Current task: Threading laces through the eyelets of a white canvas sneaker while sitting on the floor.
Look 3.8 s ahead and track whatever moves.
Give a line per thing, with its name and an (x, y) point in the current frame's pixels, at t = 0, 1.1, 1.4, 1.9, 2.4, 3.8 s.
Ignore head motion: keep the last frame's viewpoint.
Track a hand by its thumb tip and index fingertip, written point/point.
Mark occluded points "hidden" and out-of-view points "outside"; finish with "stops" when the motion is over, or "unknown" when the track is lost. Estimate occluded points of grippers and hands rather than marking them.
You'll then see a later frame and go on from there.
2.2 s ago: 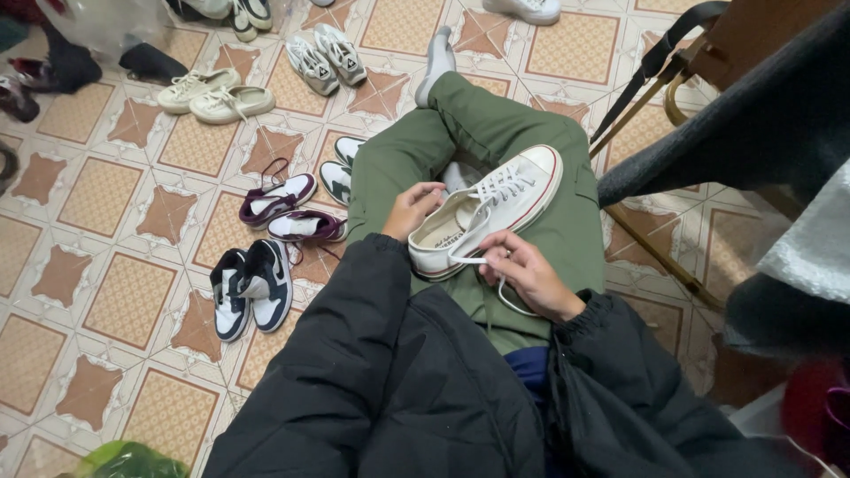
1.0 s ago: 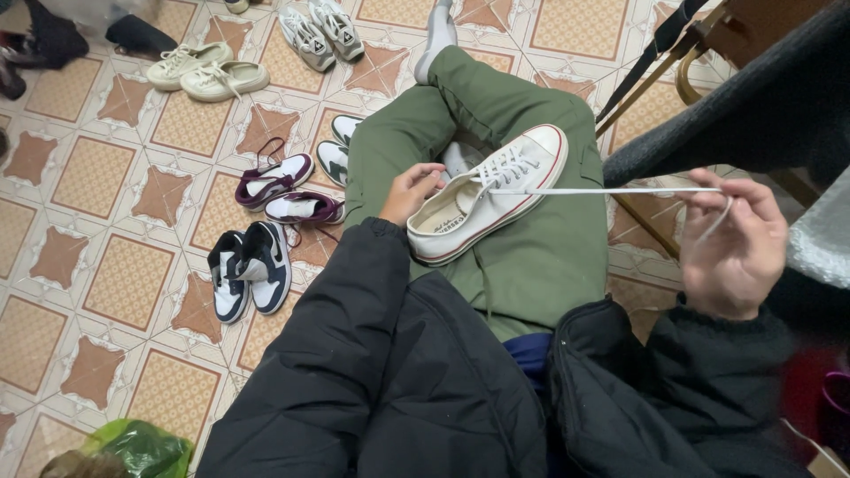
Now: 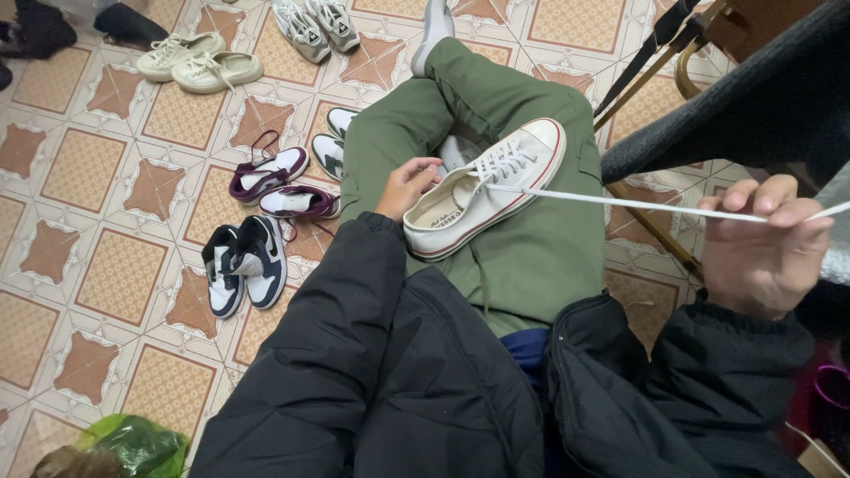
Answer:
white canvas sneaker with red trim: (486, 189) (485, 188) (488, 190) (496, 188) (506, 196) (495, 190)
white shoelace: (564, 195) (508, 196) (503, 191) (496, 197) (498, 210) (480, 196)
left hand: (431, 169)/(439, 164) (433, 166)/(437, 160) (451, 178)/(451, 164) (459, 193)/(459, 188) (474, 217)/(479, 215) (467, 212)/(470, 201)
right hand: (823, 225)/(777, 224) (556, 188)/(538, 197) (547, 196)/(529, 202) (521, 216)/(518, 211) (493, 228)/(501, 235) (473, 210)/(477, 213)

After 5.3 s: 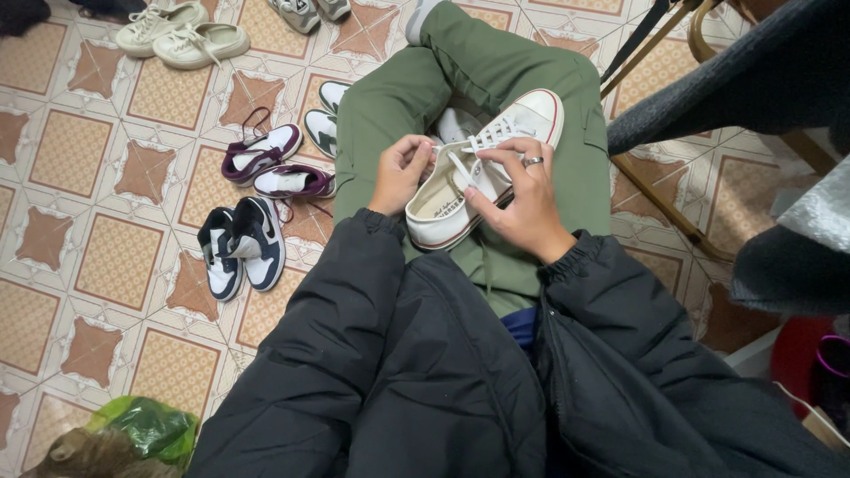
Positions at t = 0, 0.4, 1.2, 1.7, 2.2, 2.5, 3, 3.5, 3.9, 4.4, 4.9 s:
white shoelace: (465, 154) (462, 155) (481, 161) (479, 169) (473, 156) (472, 148) (476, 149) (473, 152) stops
left hand: (427, 144)/(434, 144) (397, 139)/(407, 137) (440, 158)/(445, 137) (439, 152)/(449, 146) (423, 147)/(425, 140) (410, 155)/(412, 150) (429, 157)/(432, 130) (433, 146)/(436, 147) (408, 143)/(413, 137) (422, 142)/(420, 130) (436, 145)/(438, 141)
right hand: (465, 191)/(480, 155) (466, 191)/(481, 155) (498, 172)/(504, 166) (479, 184)/(482, 178) (487, 175)/(488, 169) (495, 155)/(509, 142) (493, 153)/(513, 137) (462, 176)/(478, 146) (454, 179)/(474, 157) (463, 171)/(474, 159) (477, 156)/(478, 158)

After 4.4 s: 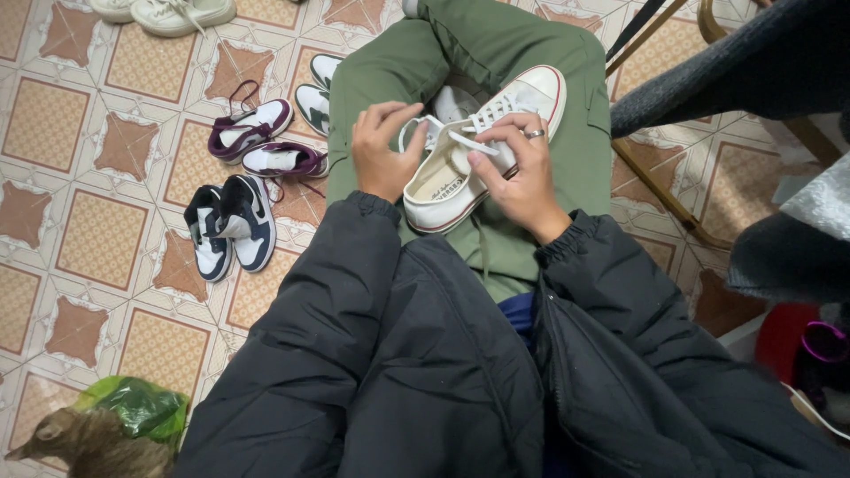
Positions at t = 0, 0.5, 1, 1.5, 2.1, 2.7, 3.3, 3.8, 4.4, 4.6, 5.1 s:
white canvas sneaker with red trim: (485, 150) (485, 149) (486, 148) (486, 146) (488, 149) (492, 147) (493, 146) (499, 146) stops
white shoelace: (473, 137) (473, 133) (469, 133) (467, 129) (478, 128) (480, 129) (480, 126) (473, 116) (496, 131) (497, 132) (489, 134)
left hand: (423, 123)/(422, 110) (438, 126)/(441, 122) (418, 124)/(419, 122) (405, 121)/(405, 120) (424, 104)/(432, 98) (445, 137)/(459, 130) (441, 118)/(441, 126) (376, 74)/(372, 107) (311, 178)/(327, 225) (371, 195)/(367, 211) (458, 151)/(462, 147)
right hand: (467, 155)/(479, 141) (483, 139)/(483, 140) (463, 156)/(482, 140) (460, 159)/(482, 128) (469, 162)/(492, 128) (465, 164)/(502, 129) (467, 165)/(503, 130) (480, 167)/(508, 131) (480, 169)/(502, 137) (482, 169)/(500, 139) (475, 164)/(500, 160)

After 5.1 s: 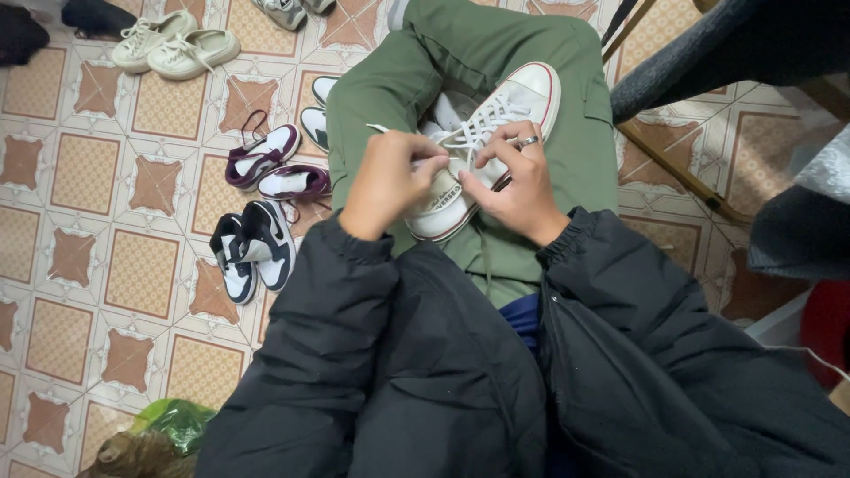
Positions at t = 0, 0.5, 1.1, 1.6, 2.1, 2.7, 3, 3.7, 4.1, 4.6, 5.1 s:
white shoelace: (467, 142) (468, 145) (469, 146) (470, 147) (473, 149) (469, 146) (461, 146) (459, 148) (464, 152) (467, 158) (466, 162)
left hand: (440, 162)/(444, 157) (456, 161)/(458, 161) (460, 160)/(458, 162) (454, 142)/(443, 160) (440, 125)/(430, 144) (436, 128)/(423, 134) (424, 120)/(415, 123) (419, 120)/(421, 112) (433, 124)/(434, 115) (443, 134)/(440, 116) (441, 149)/(443, 128)
right hand: (457, 172)/(481, 166) (460, 172)/(478, 160) (477, 159)/(482, 158) (517, 148)/(521, 151) (581, 131)/(578, 137) (574, 126)/(582, 126) (489, 155)/(484, 159) (487, 160)/(482, 178) (506, 174)/(502, 188) (510, 197)/(504, 213) (519, 218)/(512, 234)

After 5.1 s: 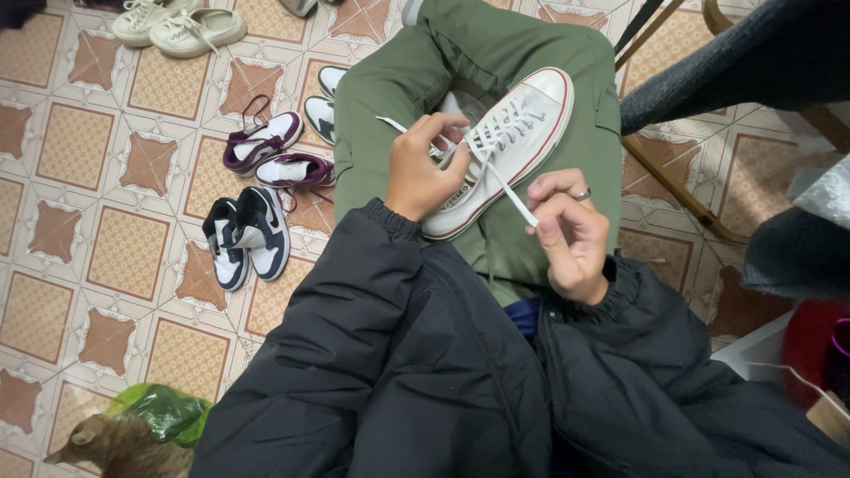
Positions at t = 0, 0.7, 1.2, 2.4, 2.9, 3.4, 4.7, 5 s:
white canvas sneaker with red trim: (498, 153) (492, 152) (491, 154) (491, 153) (494, 153) (493, 158) (493, 171) (494, 171)
left hand: (462, 147)/(466, 127) (449, 140)/(441, 159) (444, 140)/(446, 152) (435, 133)/(425, 159) (446, 141)/(441, 171) (438, 144)/(443, 147) (441, 152)/(449, 154) (440, 153)/(449, 156)
right hand: (542, 221)/(530, 237) (554, 192)/(524, 212) (485, 180)/(491, 182) (505, 175)/(498, 192) (502, 176)/(502, 197) (501, 179)/(502, 200) (503, 190)/(499, 207) (504, 188)/(500, 206)

